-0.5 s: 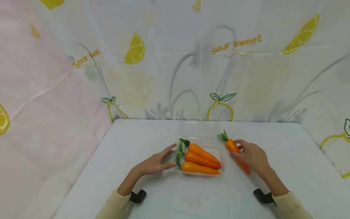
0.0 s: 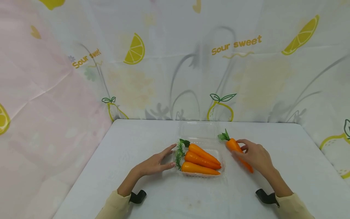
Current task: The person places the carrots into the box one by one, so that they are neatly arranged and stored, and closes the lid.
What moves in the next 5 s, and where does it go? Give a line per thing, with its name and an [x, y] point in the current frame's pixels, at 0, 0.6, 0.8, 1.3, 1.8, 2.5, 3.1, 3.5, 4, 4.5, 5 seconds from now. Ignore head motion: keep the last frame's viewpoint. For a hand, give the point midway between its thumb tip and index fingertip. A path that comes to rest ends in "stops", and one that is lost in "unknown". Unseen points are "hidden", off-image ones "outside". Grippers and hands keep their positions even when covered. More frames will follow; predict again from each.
orange carrot with green leaves: [238, 153] [239, 149] [235, 148] [222, 147] [209, 150] [199, 157] [198, 161] stops
right hand: [234, 149] [234, 144] [231, 142] [217, 143] [204, 145] [195, 155] [195, 161] [196, 162] [203, 153] [212, 137] [217, 131]

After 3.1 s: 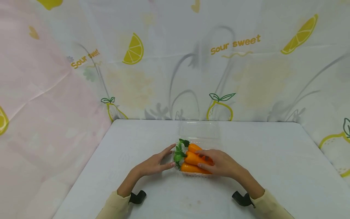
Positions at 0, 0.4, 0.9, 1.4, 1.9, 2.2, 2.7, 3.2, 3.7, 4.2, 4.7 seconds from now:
clear plastic box's hinged lid: [199, 130] [199, 130] [199, 130] [199, 130] [199, 130] [198, 129] [198, 128] [199, 120] [199, 127] [200, 151] [199, 153]
right hand: [194, 161] [195, 162] [203, 153] [212, 137] [217, 131] [218, 131] [218, 132] [219, 130] [221, 136] [223, 149] [221, 158]

